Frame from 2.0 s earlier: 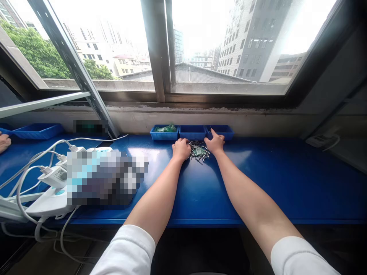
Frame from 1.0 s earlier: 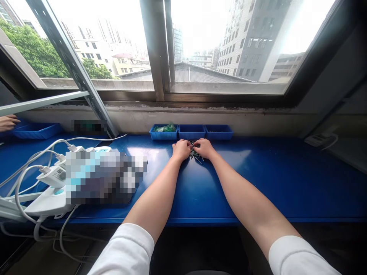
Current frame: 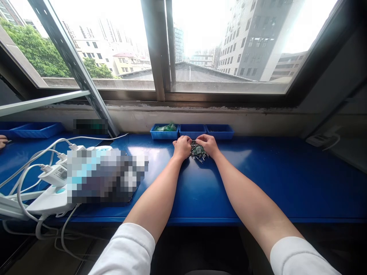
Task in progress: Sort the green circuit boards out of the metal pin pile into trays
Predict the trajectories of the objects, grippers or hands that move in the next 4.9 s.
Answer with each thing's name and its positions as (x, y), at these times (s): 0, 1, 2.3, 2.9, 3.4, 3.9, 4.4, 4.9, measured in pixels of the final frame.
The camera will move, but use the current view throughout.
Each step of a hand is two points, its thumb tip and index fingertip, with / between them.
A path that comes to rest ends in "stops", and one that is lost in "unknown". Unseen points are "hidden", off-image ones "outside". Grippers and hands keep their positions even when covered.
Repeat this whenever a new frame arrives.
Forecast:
thin metal pin: hidden hidden hidden hidden (195, 140) (192, 141) (206, 130) hidden
right hand: (196, 140)/(197, 141) (200, 142)/(207, 128) (193, 147)/(193, 146) (195, 140)/(194, 144) (197, 137)/(194, 138) (197, 142)/(193, 142) (206, 136)/(206, 130) (206, 138)/(211, 127)

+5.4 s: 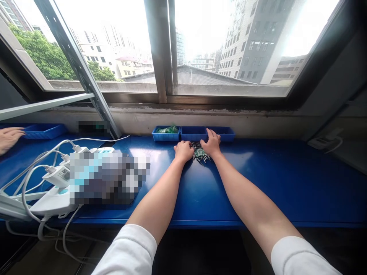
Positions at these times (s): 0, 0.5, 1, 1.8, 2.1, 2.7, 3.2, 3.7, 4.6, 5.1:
right hand: (202, 140)/(206, 130) (196, 148)/(194, 147) (195, 148)/(194, 148) (196, 140)/(198, 142) (198, 140)/(197, 141) (197, 145)/(201, 133) (197, 147)/(195, 145) (195, 148)/(193, 148) (194, 146)/(194, 146) (197, 136)/(199, 140)

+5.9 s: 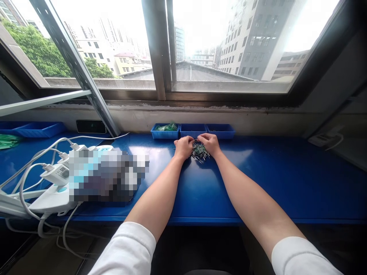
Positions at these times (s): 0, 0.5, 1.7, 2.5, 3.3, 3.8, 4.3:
thin metal pin: (196, 139) (217, 126) hidden hidden hidden hidden hidden
left hand: (193, 141)/(194, 140) (184, 143)/(184, 138) (192, 145)/(192, 144) (193, 145)/(193, 145) (196, 142)/(198, 142) (195, 142)/(197, 136) (194, 140)/(196, 140)
right hand: (198, 137)/(197, 139) (216, 136)/(219, 127) (197, 144)/(196, 146) (196, 144)/(195, 145) (195, 137)/(196, 140) (196, 137)/(196, 138) (197, 135)/(198, 140)

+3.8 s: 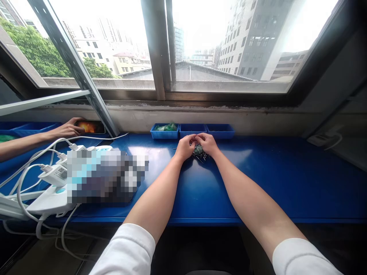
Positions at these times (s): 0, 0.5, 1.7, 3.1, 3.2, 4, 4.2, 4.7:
thin metal pin: hidden hidden hidden hidden (193, 143) (194, 139) (199, 134) hidden
left hand: (195, 142)/(197, 136) (193, 140)/(195, 140) (187, 143)/(186, 141) (192, 144)/(192, 146) (192, 142)/(192, 144) (190, 139)/(192, 140) (189, 139)/(189, 138) (188, 143)/(188, 142)
right hand: (195, 137)/(196, 138) (196, 135)/(198, 140) (198, 142)/(200, 131) (195, 145)/(194, 146) (195, 143)/(195, 145) (198, 138)/(198, 139) (202, 136)/(201, 135) (203, 142)/(207, 129)

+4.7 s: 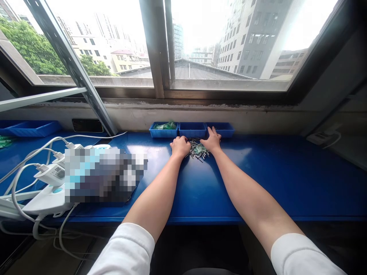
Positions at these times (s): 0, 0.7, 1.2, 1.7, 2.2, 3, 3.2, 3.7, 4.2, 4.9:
thin metal pin: hidden hidden hidden (193, 136) (198, 128) hidden hidden hidden hidden hidden
left hand: (187, 142)/(187, 141) (189, 143)/(190, 144) (193, 136)/(194, 137) (192, 135)/(191, 139) (185, 135)/(185, 137) (187, 142)/(187, 142) (188, 142)/(188, 142) (188, 143)/(189, 143) (189, 142)/(191, 144) (193, 138)/(193, 140)
right hand: (202, 140)/(207, 128) (193, 145)/(192, 144) (191, 143)/(190, 141) (194, 136)/(194, 138) (196, 138)/(198, 129) (195, 142)/(198, 129) (195, 142)/(199, 128) (193, 144)/(192, 142) (193, 145)/(194, 145) (196, 136)/(196, 142)

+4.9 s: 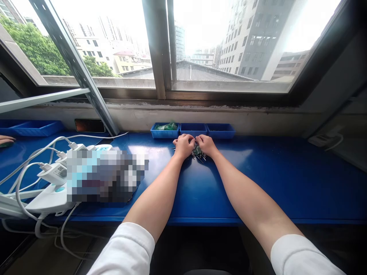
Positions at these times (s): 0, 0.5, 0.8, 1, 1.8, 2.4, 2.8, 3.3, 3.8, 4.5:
thin metal pin: (195, 138) (193, 138) (197, 135) (201, 130) hidden hidden hidden hidden hidden hidden
left hand: (194, 139)/(194, 140) (192, 139)/(194, 141) (187, 139)/(188, 137) (187, 142)/(187, 140) (188, 143)/(188, 142) (189, 145)/(190, 144) (190, 144)/(190, 145) stops
right hand: (197, 137)/(197, 143) (195, 137)/(195, 139) (200, 136)/(199, 134) (201, 137)/(201, 131) (196, 143)/(200, 130) (195, 144)/(194, 143) (195, 145)/(193, 146) (194, 144)/(193, 142) (194, 146)/(191, 145) (195, 147)/(191, 145)

